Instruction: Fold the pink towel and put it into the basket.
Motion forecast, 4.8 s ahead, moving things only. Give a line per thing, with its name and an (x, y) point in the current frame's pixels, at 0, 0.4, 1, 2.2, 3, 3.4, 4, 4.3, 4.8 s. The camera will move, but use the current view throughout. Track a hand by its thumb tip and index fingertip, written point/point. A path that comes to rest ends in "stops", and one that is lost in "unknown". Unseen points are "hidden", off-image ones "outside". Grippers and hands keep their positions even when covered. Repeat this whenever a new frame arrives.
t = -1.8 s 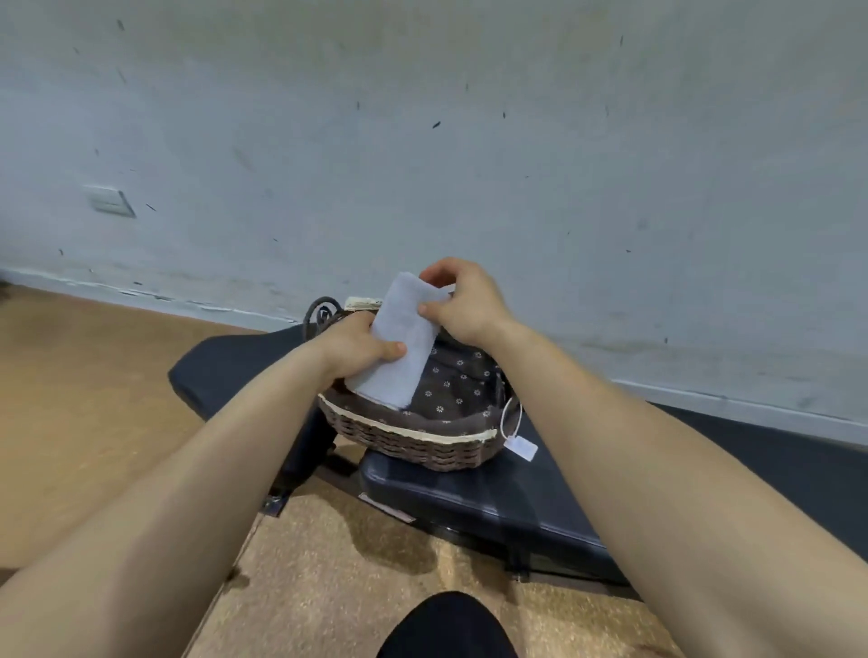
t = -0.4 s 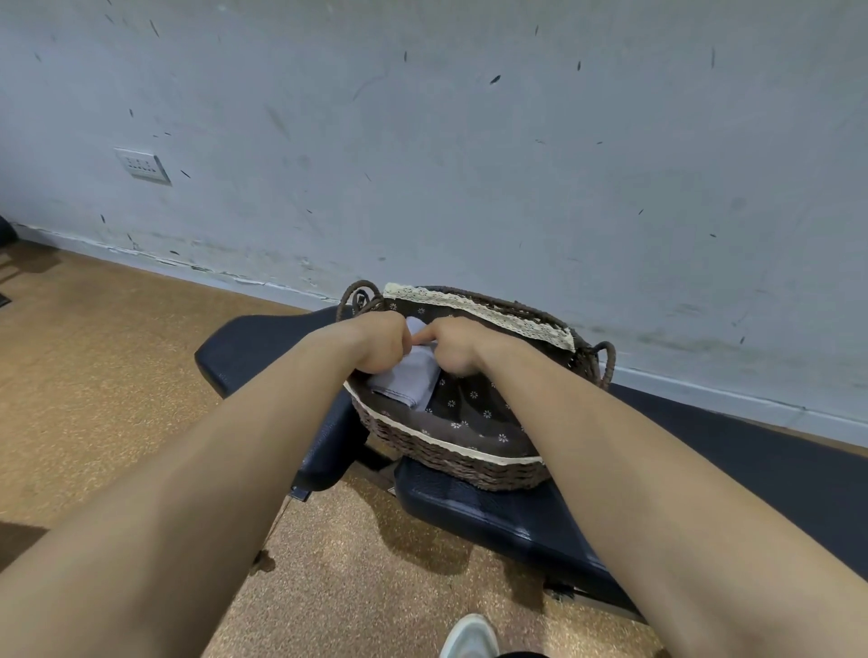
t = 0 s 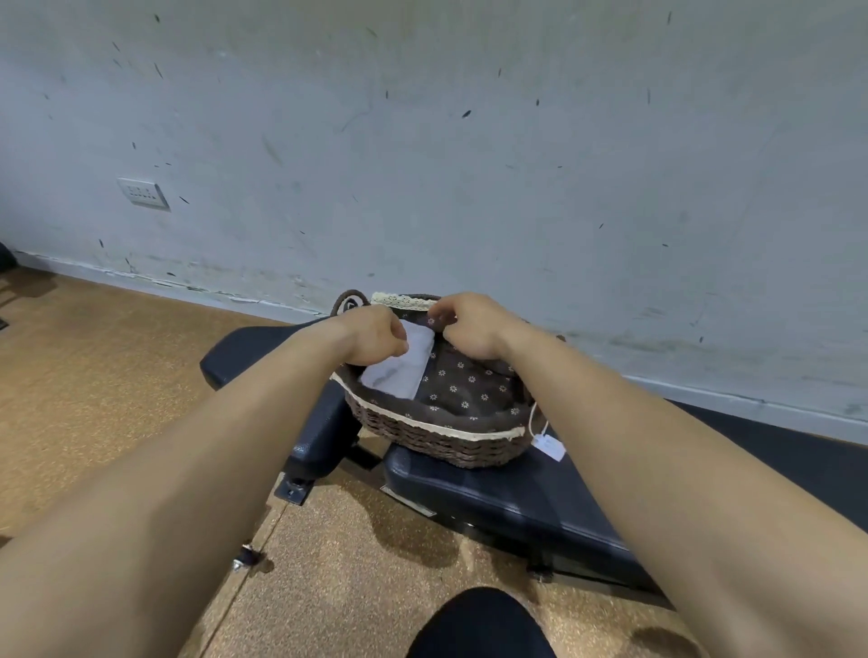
left hand: (397, 346)/(397, 354) (484, 359)/(480, 353) (825, 452)/(788, 414) outside unknown
right hand: (455, 329)/(431, 317) (605, 349)/(577, 314) outside outside unknown

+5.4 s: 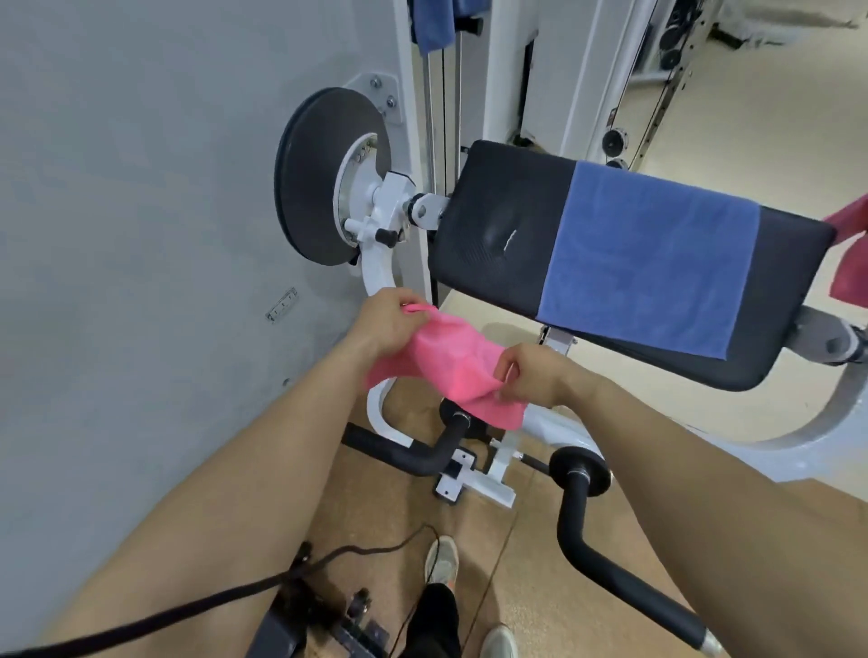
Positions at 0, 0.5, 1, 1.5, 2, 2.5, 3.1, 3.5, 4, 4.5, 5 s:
pink towel: (453, 362) (408, 399) (258, 582) outside outside outside outside outside outside outside outside
left hand: (426, 312)/(432, 317) (422, 411)/(437, 406) outside outside unknown
right hand: (496, 394)/(499, 389) (469, 446)/(416, 385) outside outside unknown

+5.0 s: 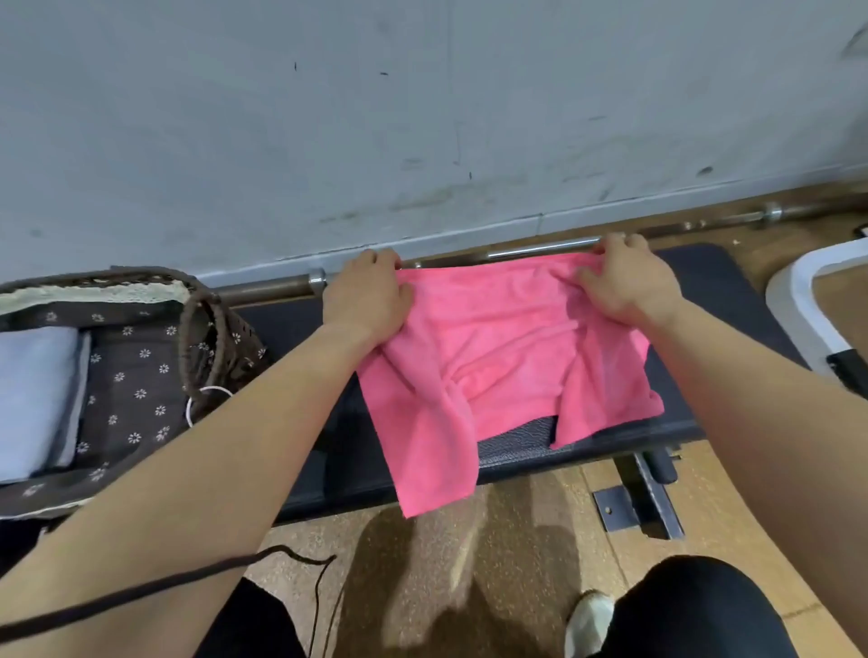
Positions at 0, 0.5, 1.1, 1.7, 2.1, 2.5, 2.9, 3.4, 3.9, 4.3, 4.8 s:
pink towel: (495, 355) (506, 366) (503, 369) (530, 381) (542, 389) (589, 385) (580, 383) (606, 381) (569, 356) stops
left hand: (405, 282)/(395, 266) (453, 437)/(410, 377) (444, 487)/(437, 421) (391, 479)/(385, 463) (605, 396)/(589, 391) (669, 299)/(701, 304) (660, 286)/(666, 276) (719, 218)/(723, 218) (681, 317)/(670, 271) (698, 317)/(683, 270) (482, 393)/(462, 343)
right hand: (576, 266)/(600, 261) (618, 409)/(632, 372) (586, 409)/(612, 395) (746, 389)/(733, 376) (763, 408)/(741, 402) (786, 381)/(766, 352) (756, 380)/(756, 383) (840, 384)/(826, 376) (723, 381)/(749, 328) (711, 400)/(782, 343) (514, 423)/(529, 354)

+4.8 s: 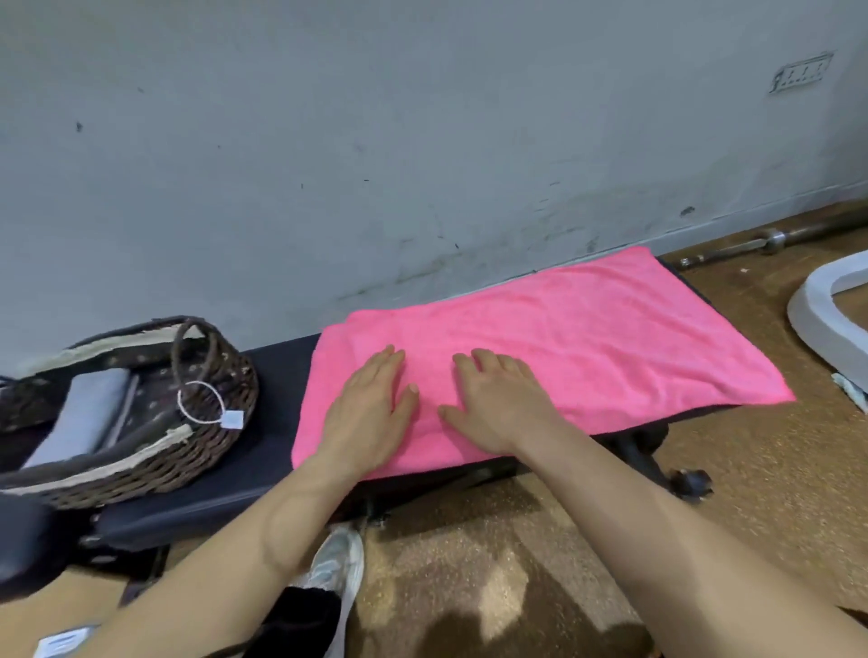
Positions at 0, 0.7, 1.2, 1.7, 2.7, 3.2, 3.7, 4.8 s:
pink towel: (522, 355) (522, 355) (522, 355) (522, 355) (487, 374) (501, 370) (561, 355) (582, 380)
left hand: (412, 387)/(400, 350) (347, 419)/(321, 387) (362, 361)/(344, 331) (354, 384)/(328, 350) (306, 328)/(288, 327) (279, 292)/(299, 292) (418, 266)/(427, 262) (625, 250)/(617, 248)
right hand: (437, 406)/(456, 353) (372, 425)/(381, 376) (434, 367)/(443, 327) (411, 385)/(425, 335) (263, 529)/(303, 496) (321, 457)/(325, 440) (562, 339)/(589, 364) (765, 378)/(760, 347)

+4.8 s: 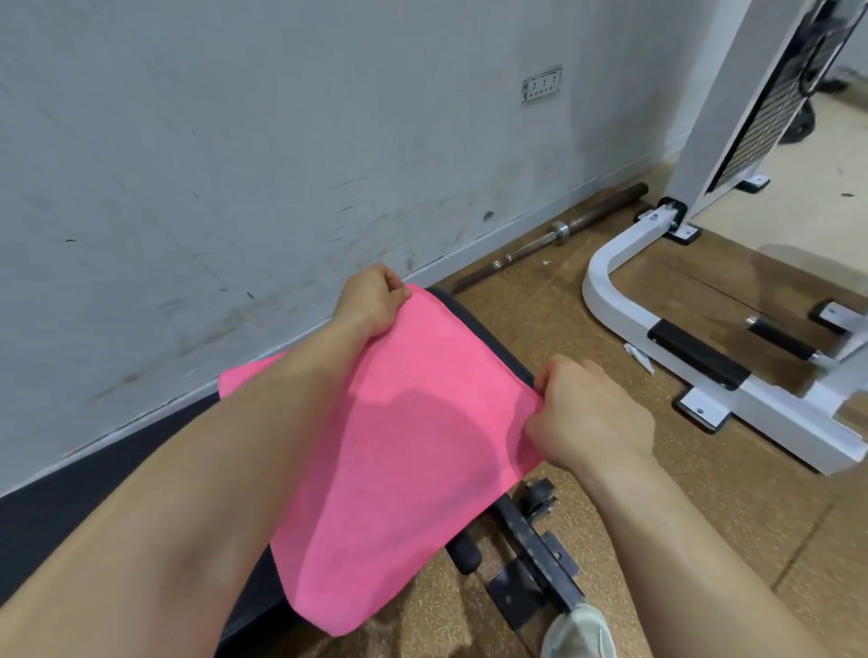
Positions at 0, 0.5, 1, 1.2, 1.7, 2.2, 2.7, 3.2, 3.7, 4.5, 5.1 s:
pink towel: (400, 441) (365, 468) (305, 583) (284, 581) outside outside (102, 633) (47, 530) (52, 596) (41, 621) outside
left hand: (404, 288)/(398, 287) (389, 342)/(386, 336) (287, 464)/(267, 443) (283, 539)/(252, 528) outside outside outside outside outside outside (159, 482)/(155, 431)
right hand: (546, 428)/(536, 389) (443, 359)/(438, 315) (289, 466)/(288, 460) (272, 471)/(270, 475) (291, 442)/(306, 446) (246, 455)/(249, 472) (264, 362)/(260, 369) (246, 339)/(236, 340) (322, 479)/(307, 484) (343, 511)/(318, 517) (179, 494)/(208, 419)

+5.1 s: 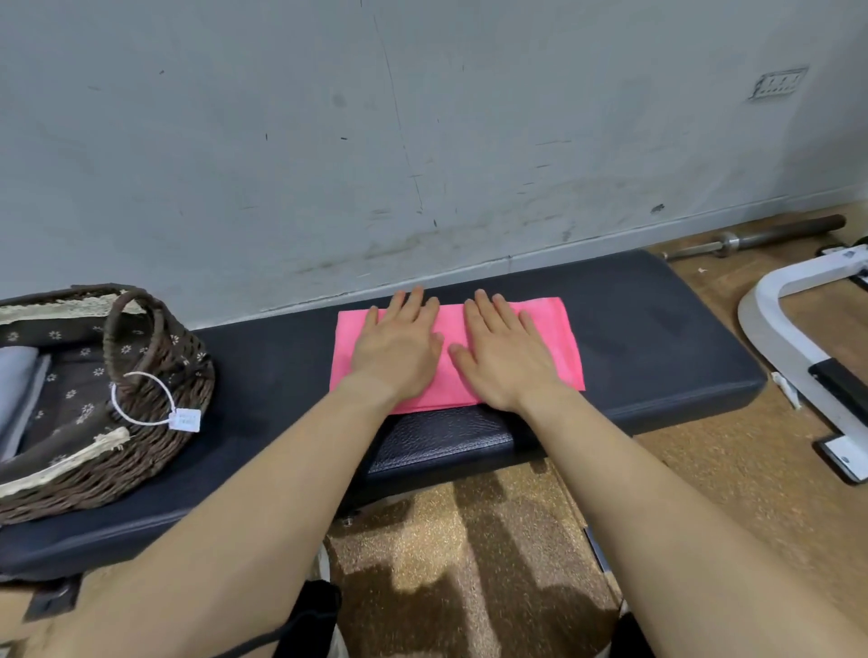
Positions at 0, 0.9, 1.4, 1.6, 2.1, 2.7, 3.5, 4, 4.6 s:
pink towel: (453, 351) (453, 351) (449, 402) (447, 403) (377, 397) (460, 414) (468, 418) (466, 404) (462, 409)
left hand: (438, 329)/(431, 294) (363, 371)/(307, 362) (356, 374)/(351, 369) (353, 379)/(351, 382) (329, 298)/(310, 279) (488, 367)/(483, 331) (454, 358)/(466, 349) (434, 363)/(408, 331) (435, 363)/(408, 330)
right hand: (455, 341)/(472, 297) (467, 405)/(459, 376) (470, 430)/(459, 388) (469, 430)/(457, 389) (395, 429)/(387, 384) (496, 425)/(498, 369) (499, 364)/(501, 324) (524, 341)/(526, 358) (498, 383)/(507, 377)

